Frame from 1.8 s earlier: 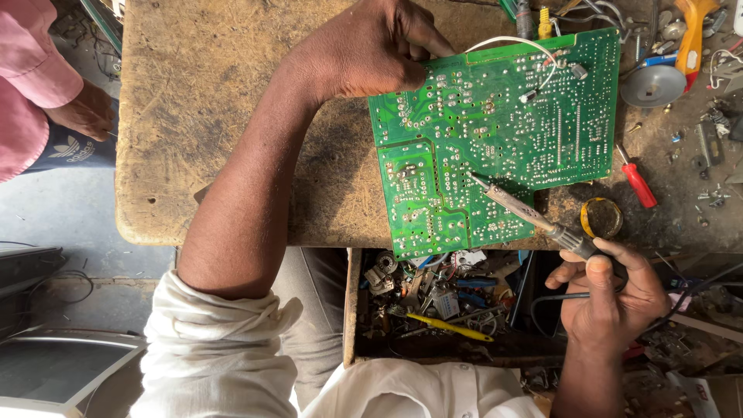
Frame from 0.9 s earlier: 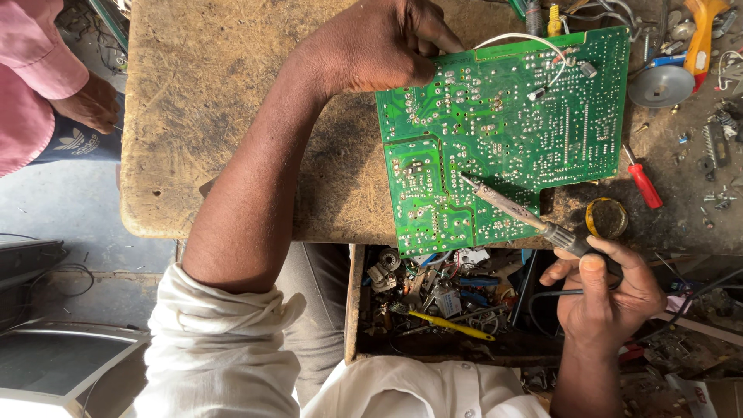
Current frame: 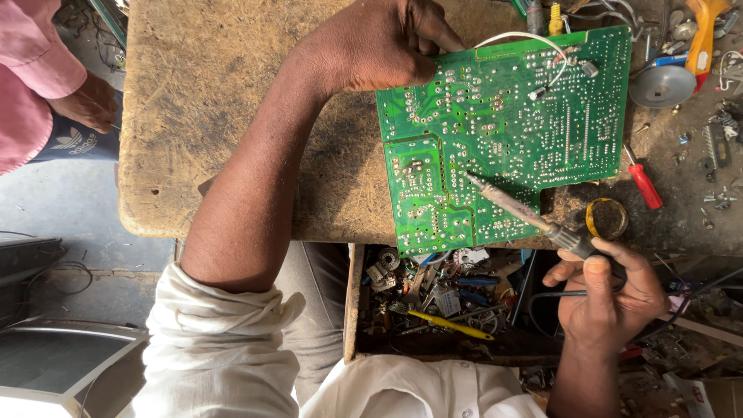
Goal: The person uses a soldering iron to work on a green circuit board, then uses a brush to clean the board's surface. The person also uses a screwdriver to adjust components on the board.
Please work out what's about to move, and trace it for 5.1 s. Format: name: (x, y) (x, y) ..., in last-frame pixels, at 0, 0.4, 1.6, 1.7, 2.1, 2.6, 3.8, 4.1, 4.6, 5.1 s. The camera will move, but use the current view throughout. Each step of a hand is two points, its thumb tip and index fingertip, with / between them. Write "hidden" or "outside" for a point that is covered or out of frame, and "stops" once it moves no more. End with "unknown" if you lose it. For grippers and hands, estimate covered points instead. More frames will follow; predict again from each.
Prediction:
soldering iron: (547, 228) (546, 236) (544, 233) (547, 232) (545, 232) (531, 237) (515, 235) (519, 237) (517, 237) (525, 236)
right hand: (596, 259)/(589, 248) (597, 267)/(591, 254) (594, 261)/(591, 249) (596, 261)/(589, 250) (592, 260)/(589, 249) (582, 266)/(575, 253) (556, 263)/(555, 253) (563, 266)/(559, 254) (561, 265)/(557, 255) (573, 267)/(567, 252)

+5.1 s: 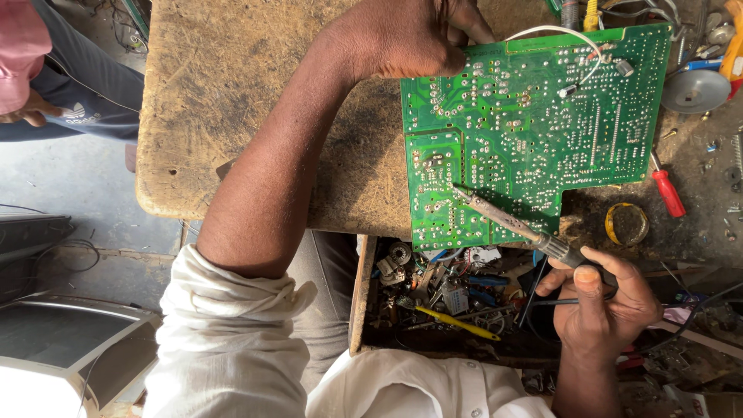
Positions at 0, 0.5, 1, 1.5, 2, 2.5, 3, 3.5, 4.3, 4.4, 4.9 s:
soldering iron: (537, 238) (533, 236) (535, 239) (543, 233) (534, 234) (536, 234) (536, 234) (536, 235) (556, 239) (559, 240) (572, 242)
right hand: (585, 272)/(580, 256) (578, 268)/(573, 255) (581, 270)/(576, 255) (589, 267)/(581, 253) (578, 266)/(573, 255) (580, 265)/(575, 252) (581, 264)/(574, 253) (580, 263)/(575, 252) outside outside (629, 278)/(624, 267)

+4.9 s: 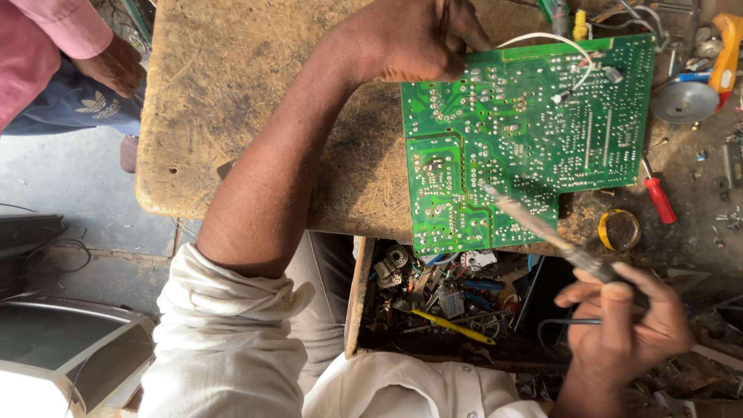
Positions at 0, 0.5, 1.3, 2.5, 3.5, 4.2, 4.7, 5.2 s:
soldering iron: (567, 247) (539, 240) (527, 238) (541, 238) (529, 230) (539, 228) (527, 219) (530, 221)
right hand: (622, 282)/(617, 272) (589, 275)/(585, 262) (569, 269)/(566, 258) (587, 273)/(584, 260) (571, 262)/(569, 250) (580, 262)/(578, 248) (568, 251)/(568, 239) (569, 252)/(568, 242)

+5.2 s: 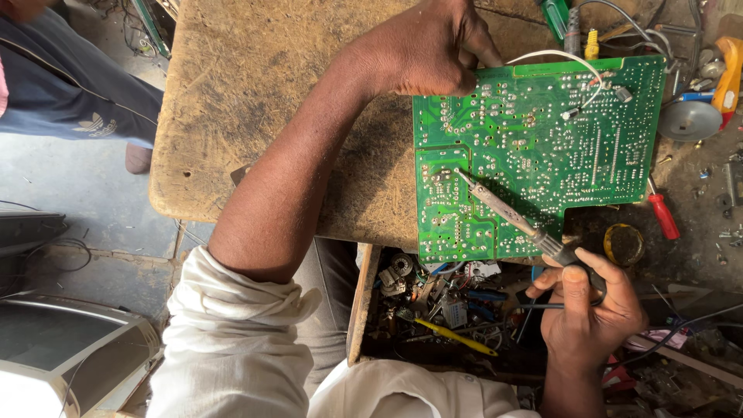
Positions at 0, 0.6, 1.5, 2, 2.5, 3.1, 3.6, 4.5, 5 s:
soldering iron: (534, 233) (531, 232) (531, 231) (531, 231) (689, 263) (594, 259) (559, 237) stops
right hand: (572, 265)/(571, 255) (568, 265)/(570, 253) (570, 265)/(571, 253) (571, 264)/(574, 249) (722, 328)/(731, 316) (644, 302)/(645, 292) (602, 274)/(602, 261) (596, 272)/(595, 261) (594, 272)/(598, 258)

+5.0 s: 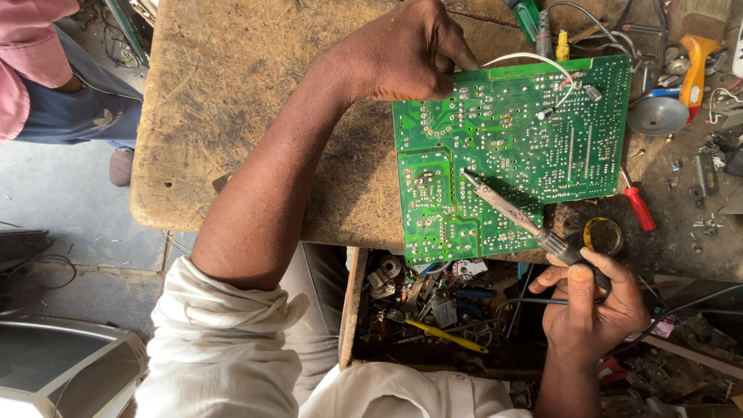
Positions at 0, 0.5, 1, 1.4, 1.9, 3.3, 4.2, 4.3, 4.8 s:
soldering iron: (539, 232) (537, 230) (536, 231) (536, 232) (602, 242) (552, 255) (551, 251) (552, 251) (545, 248)
right hand: (578, 265)/(581, 251) (576, 265)/(576, 254) (576, 264)/(574, 253) (576, 266)/(576, 256) (644, 286)/(639, 282) (596, 288)/(595, 278) (592, 285)/(594, 273) (594, 283)/(594, 274) (586, 284)/(591, 268)

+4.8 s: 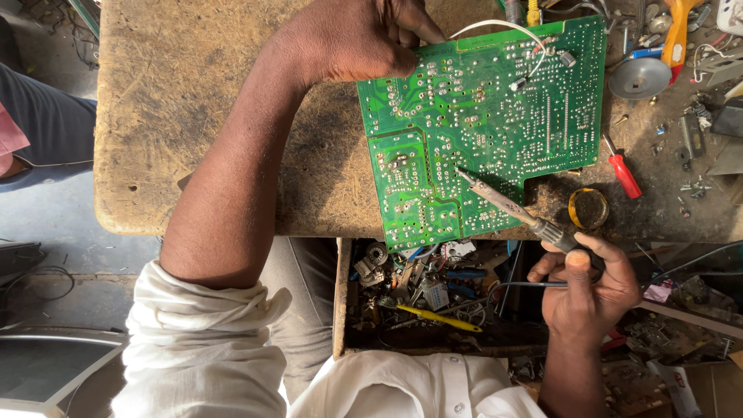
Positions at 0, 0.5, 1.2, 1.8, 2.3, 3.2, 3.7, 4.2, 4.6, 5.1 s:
green circuit board: (483, 128) (478, 137) stops
soldering iron: (534, 223) (597, 227) (652, 246) (563, 214) (551, 205) (551, 206) (551, 206) (552, 208) (575, 208) (569, 207)
right hand: (577, 256)/(581, 239) (645, 267)/(635, 260) (705, 290)/(696, 286) (604, 249)/(606, 240) (593, 239)/(595, 228) (592, 241)/(595, 228) (592, 241)/(591, 231) (592, 241)/(593, 231) (617, 248)/(616, 237) (608, 245)/(608, 233)

